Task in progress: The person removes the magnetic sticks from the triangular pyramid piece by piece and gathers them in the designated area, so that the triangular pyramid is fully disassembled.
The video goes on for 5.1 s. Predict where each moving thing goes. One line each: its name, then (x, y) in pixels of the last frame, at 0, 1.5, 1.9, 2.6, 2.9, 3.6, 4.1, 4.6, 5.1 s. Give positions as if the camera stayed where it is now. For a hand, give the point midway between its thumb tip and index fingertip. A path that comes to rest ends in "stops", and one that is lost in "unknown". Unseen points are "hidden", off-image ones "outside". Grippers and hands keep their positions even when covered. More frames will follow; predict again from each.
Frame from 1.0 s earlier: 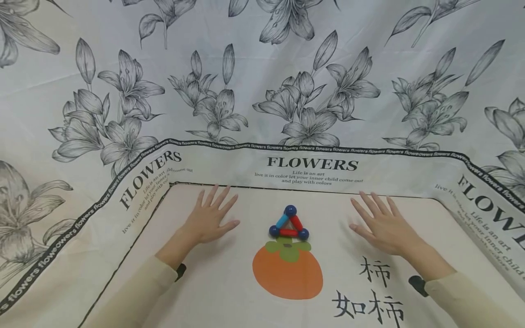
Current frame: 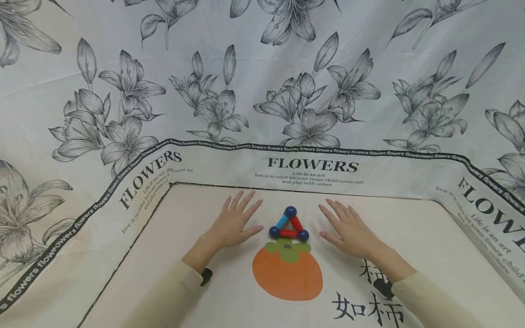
dark blue magnetic ball: (290, 212) (290, 210) (290, 211) (277, 204) (266, 210) (258, 230) stops
dark blue magnetic ball: (274, 232) (274, 232) (274, 232) (274, 232) (277, 238) (282, 245) stops
dark blue magnetic ball: hidden hidden hidden (289, 213) (285, 215) (280, 220) stops
yellow-green magnetic stick: hidden hidden hidden (284, 211) (276, 213) (269, 225) stops
light blue magnetic stick: (282, 222) (282, 222) (282, 222) (276, 220) (271, 224) (269, 237) stops
red magnetic stick: (297, 224) (297, 221) (297, 222) (308, 224) (313, 226) (320, 232) (319, 232) (321, 234) (324, 236)
left hand: (270, 213) (302, 210) (301, 210) (286, 203) (276, 209) (267, 229) stops
right hand: (327, 218) (300, 223) (300, 224) (313, 228) (317, 229) (325, 233) (325, 234) (299, 225) (279, 222)

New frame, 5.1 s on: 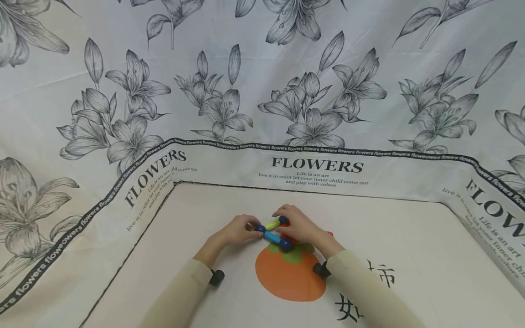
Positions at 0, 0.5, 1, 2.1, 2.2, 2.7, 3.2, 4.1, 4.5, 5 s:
dark blue magnetic ball: (261, 230) (261, 229) (260, 231) (260, 236) (260, 236) (255, 229) (264, 205) stops
left hand: (270, 230) (271, 230) (271, 233) (270, 236) (270, 236) (267, 231) (274, 205) (267, 208) (273, 221) (282, 228)
right hand: (283, 222) (278, 227) (278, 225) (281, 244) (281, 244) (282, 247) (283, 247) (294, 232) (298, 221) (294, 222)

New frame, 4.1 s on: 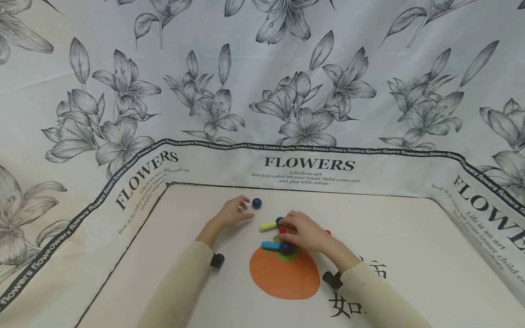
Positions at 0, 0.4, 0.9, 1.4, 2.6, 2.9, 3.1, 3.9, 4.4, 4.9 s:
yellow-green magnetic stick: (268, 226) (268, 226) (268, 225) (269, 225) (230, 215) (220, 212) stops
left hand: (260, 208) (267, 221) (276, 227) (276, 228) (237, 217) (227, 214) (226, 214) (232, 220) (268, 240) (277, 247)
right hand: (287, 230) (291, 220) (288, 220) (288, 221) (287, 222) (287, 222) (288, 222) (293, 229) (289, 246) (290, 247)

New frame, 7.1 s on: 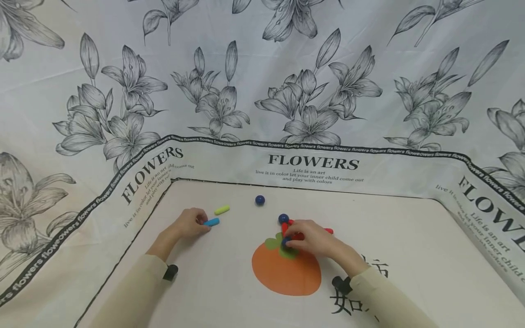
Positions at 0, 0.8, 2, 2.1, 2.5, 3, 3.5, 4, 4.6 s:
dark blue magnetic ball: (285, 242) (283, 242) (280, 239) (280, 239) (271, 236) (262, 233) stops
red magnetic stick: (285, 229) (283, 229) (283, 229) (282, 229) (278, 228) (273, 228) stops
left hand: (217, 225) (261, 229) (290, 242) (289, 242) (281, 239) (274, 235) stops
right hand: (293, 242) (296, 240) (300, 240) (300, 240) (304, 241) (302, 242) (288, 226) (280, 230) (279, 230)

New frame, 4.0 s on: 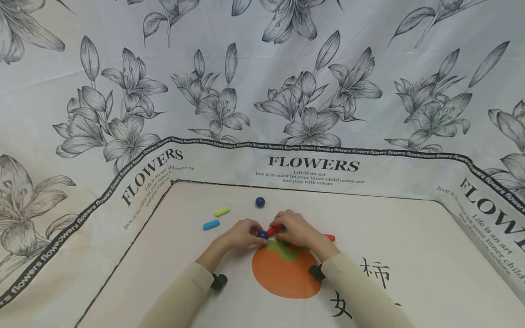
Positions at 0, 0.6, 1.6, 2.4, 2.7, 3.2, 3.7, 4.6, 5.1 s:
dark blue magnetic ball: (262, 235) (263, 235) (257, 225) (249, 202) stops
left hand: (274, 237) (274, 238) (268, 227) (258, 203) (256, 201) (263, 207) (281, 230) (282, 234) (270, 233)
right hand: (281, 232) (279, 232) (281, 230) (293, 222) stops

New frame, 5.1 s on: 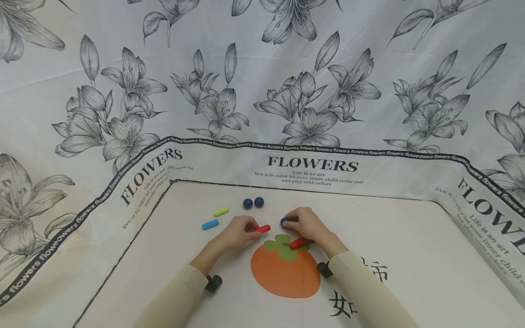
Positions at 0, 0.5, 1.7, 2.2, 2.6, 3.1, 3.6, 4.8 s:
dark blue magnetic ball: (284, 221) (284, 221) (284, 222) (286, 223) (285, 223) (280, 233) (279, 238) (266, 235)
red magnetic stick: (299, 243) (299, 243) (299, 243) (299, 243) (299, 243) (299, 251) stops
red magnetic stick: (262, 229) (225, 214) (210, 208) stops
red magnetic stick: hidden hidden hidden (295, 226) (297, 227) (291, 234) (291, 240) (289, 238)
left hand: (269, 232) (232, 218) (216, 212) (217, 209) (244, 219) (280, 235) (289, 240) (277, 237)
right hand: (291, 222) (292, 222) (292, 222) (297, 223) (302, 230) (298, 236) (299, 241) (297, 241)

